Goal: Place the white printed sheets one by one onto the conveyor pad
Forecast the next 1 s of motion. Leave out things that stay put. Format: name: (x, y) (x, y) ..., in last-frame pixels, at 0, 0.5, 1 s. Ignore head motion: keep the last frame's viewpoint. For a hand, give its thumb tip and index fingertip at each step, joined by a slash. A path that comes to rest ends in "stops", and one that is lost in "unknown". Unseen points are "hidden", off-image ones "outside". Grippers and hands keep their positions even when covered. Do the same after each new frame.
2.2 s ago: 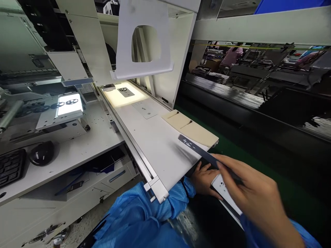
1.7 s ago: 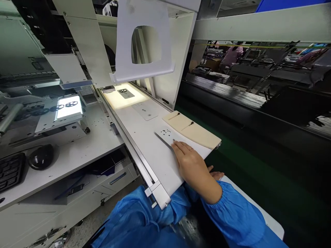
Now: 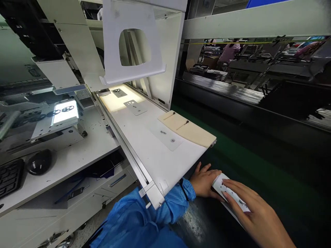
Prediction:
white printed sheet: (234, 196) (234, 196) (247, 203)
right hand: (228, 196)/(222, 184) (245, 202)/(242, 192) (236, 209)/(236, 192)

